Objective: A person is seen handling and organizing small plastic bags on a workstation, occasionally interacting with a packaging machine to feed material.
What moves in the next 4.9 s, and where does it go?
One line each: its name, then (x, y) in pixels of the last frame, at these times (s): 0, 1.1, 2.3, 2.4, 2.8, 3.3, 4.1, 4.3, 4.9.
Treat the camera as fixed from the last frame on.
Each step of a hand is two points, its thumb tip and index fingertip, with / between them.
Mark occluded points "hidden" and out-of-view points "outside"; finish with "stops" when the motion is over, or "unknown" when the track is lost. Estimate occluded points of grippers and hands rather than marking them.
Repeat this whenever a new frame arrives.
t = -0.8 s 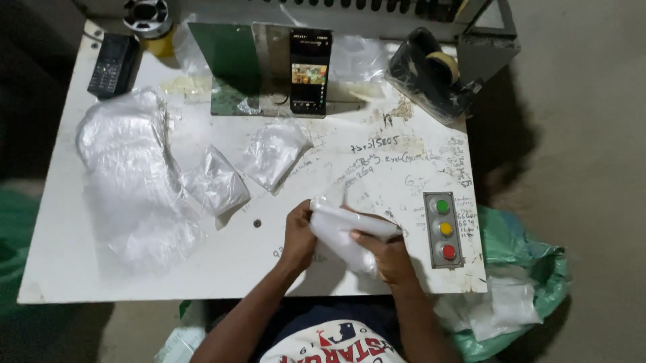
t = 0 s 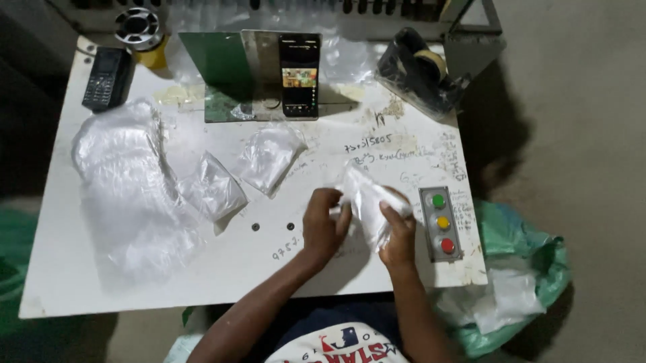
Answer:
small folded clear plastic bag packet: (371, 205) (327, 209) (316, 254) (315, 262) (312, 271) (282, 217) (307, 217) (322, 214) (355, 177)
small folded clear plastic bag packet: (271, 158) (271, 158) (271, 158) (271, 158) (271, 158) (271, 158) (271, 158) (271, 158) (301, 192)
left hand: (344, 203)/(341, 195) (325, 208)/(326, 186) (310, 237)/(308, 220) (314, 242)/(313, 232) (308, 252)/(303, 250) (278, 230)/(276, 227) (324, 233)/(326, 232) (320, 222)/(319, 224) (295, 224)/(298, 200)
right hand: (374, 203)/(379, 187) (350, 193)/(341, 195) (331, 240)/(334, 222) (327, 238)/(324, 235) (319, 251)/(324, 248) (477, 65)/(465, 78) (368, 190)/(369, 194) (330, 219)/(336, 224) (342, 211)/(335, 192)

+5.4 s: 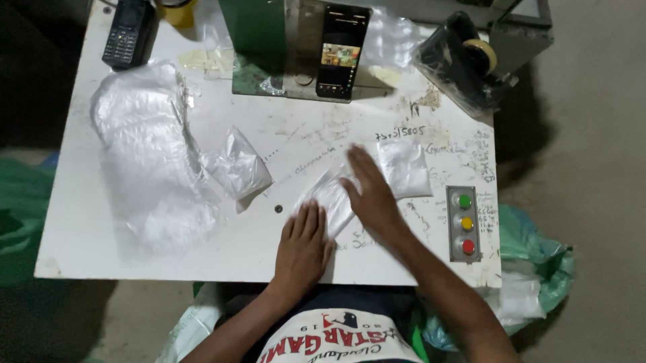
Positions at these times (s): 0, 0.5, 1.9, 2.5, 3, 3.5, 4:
small folded clear plastic bag packet: (405, 168) (405, 168) (405, 168) (405, 168) (405, 168) (483, 211) (512, 291)
small folded clear plastic bag packet: (329, 200) (334, 247) (318, 195) (347, 197) (400, 171) (478, 214) (512, 295)
left hand: (333, 242)/(323, 210) (329, 229)/(327, 212) (316, 207)/(314, 204) (359, 212)/(357, 211) (358, 189)/(355, 175) (341, 234)/(344, 213) (339, 237)/(340, 215)
right hand: (339, 189)/(343, 157) (341, 226)/(340, 212) (520, 71)/(519, 85) (363, 205)/(367, 218) (399, 176)/(413, 167) (470, 219)/(478, 217) (535, 306)/(538, 305)

